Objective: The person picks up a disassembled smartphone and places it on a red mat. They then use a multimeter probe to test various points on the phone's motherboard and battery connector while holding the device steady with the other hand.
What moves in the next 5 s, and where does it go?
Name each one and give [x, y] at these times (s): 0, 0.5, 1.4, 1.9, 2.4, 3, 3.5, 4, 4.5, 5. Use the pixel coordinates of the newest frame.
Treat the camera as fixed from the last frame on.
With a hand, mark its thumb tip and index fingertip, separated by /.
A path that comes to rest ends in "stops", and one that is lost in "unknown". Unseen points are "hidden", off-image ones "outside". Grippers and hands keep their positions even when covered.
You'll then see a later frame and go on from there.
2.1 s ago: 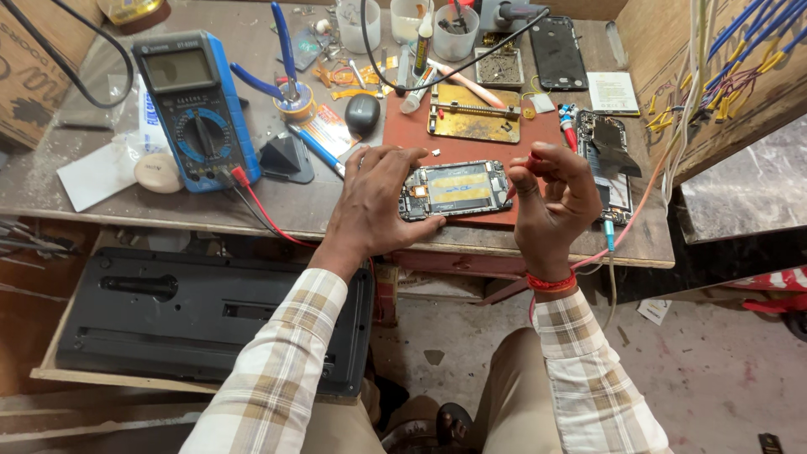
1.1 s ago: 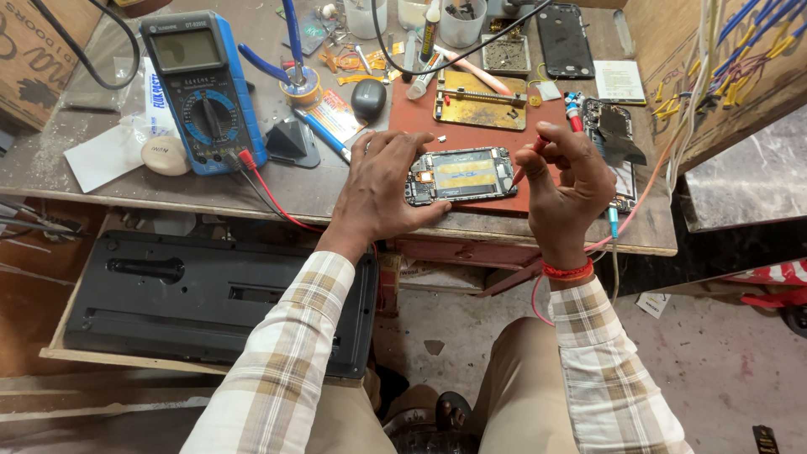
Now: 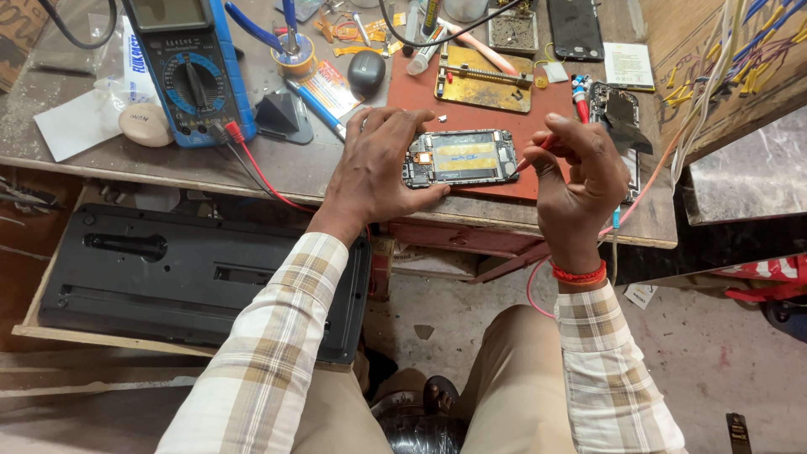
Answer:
red precision screwdriver: [536, 153] [543, 150] [546, 151] [545, 151] [542, 149] [541, 148] [545, 147] [550, 144] stops
right hand: [530, 144]/[550, 120] [534, 147]/[574, 133] [535, 148]/[564, 127] [528, 152]/[559, 128] [525, 150]/[559, 121] [521, 154]/[559, 119] [524, 152]/[569, 115] [527, 154]/[577, 115] stops

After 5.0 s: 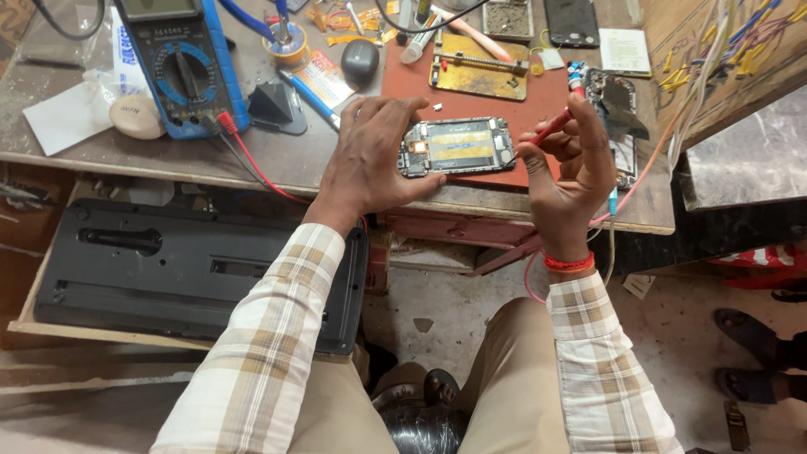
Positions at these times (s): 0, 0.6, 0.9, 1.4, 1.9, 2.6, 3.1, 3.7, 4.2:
right hand: [517, 144]/[571, 99] [523, 144]/[576, 103] [522, 144]/[573, 105] [526, 142]/[581, 106] [528, 140]/[583, 105] [522, 144]/[579, 108] [527, 142]/[585, 102] [538, 141]/[589, 108] [537, 138]/[591, 105]

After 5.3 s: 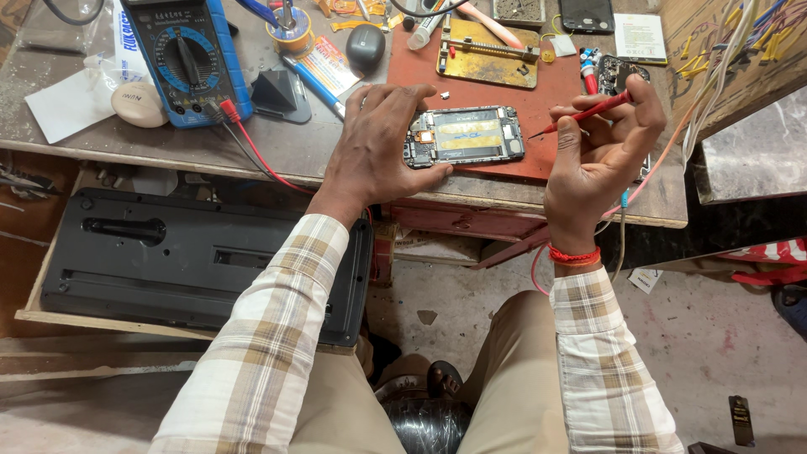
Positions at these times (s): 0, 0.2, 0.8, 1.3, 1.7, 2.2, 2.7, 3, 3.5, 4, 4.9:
red precision screwdriver: [586, 112] [588, 112] [594, 119] [594, 120] [594, 115] [583, 106] [579, 105] [581, 106] [570, 101] [565, 98] [583, 94]
right hand: [565, 115]/[625, 89] [567, 114]/[627, 86] [582, 120]/[632, 91] [571, 112]/[633, 95] [568, 111]/[646, 83] [554, 117]/[636, 73] [552, 116]/[627, 74] [560, 122]/[629, 74] [556, 115]/[602, 59] [553, 110]/[589, 54] [562, 95]/[628, 68]

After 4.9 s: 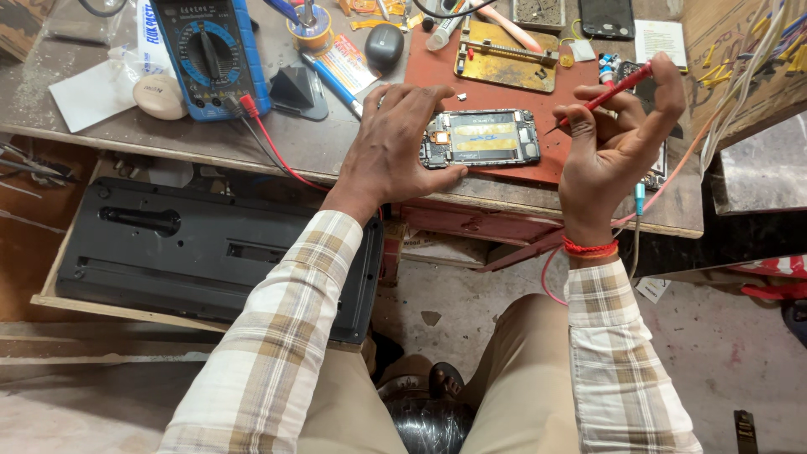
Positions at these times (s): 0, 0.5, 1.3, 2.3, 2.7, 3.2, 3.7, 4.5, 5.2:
red precision screwdriver: [603, 97] [590, 97] [573, 100] stops
right hand: [580, 98]/[650, 72] [568, 100]/[630, 69] [543, 110]/[603, 77] [544, 108]/[598, 71] [547, 107]/[601, 67] [551, 110]/[600, 74] [551, 112]/[598, 74] [556, 113]/[604, 72] [556, 106]/[605, 79]

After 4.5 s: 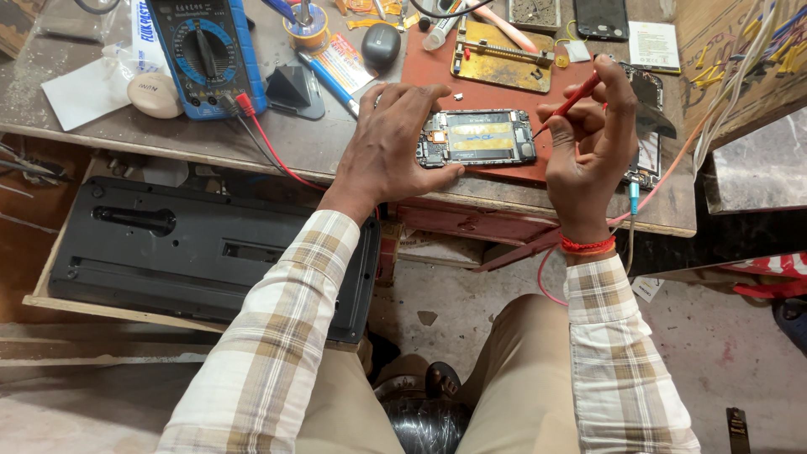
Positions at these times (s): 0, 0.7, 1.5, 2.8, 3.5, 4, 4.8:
red precision screwdriver: [569, 103] [571, 102] [574, 104] [580, 106] [579, 105] [577, 106] [606, 108]
right hand: [551, 114]/[599, 74] [552, 107]/[600, 80] [552, 112]/[607, 84] [557, 112]/[616, 82] [555, 112]/[612, 83] [557, 116]/[609, 79] [588, 103]/[624, 77]

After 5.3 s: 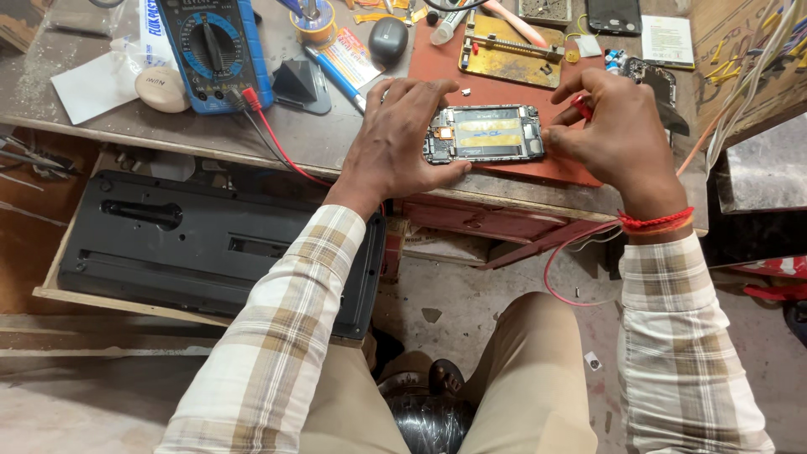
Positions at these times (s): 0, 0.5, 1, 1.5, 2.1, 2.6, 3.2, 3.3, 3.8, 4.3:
red precision screwdriver: [581, 108] [562, 105] [563, 103] [588, 107] [582, 78] [577, 78] stops
right hand: [552, 125]/[559, 100] [545, 123]/[550, 93] [546, 128]/[550, 91] [566, 128]/[573, 88] [591, 55]/[595, 10] [589, 51]/[614, 33] [589, 49]/[614, 34] [589, 50]/[615, 33] [568, 56]/[611, 44] [580, 59]/[608, 46]

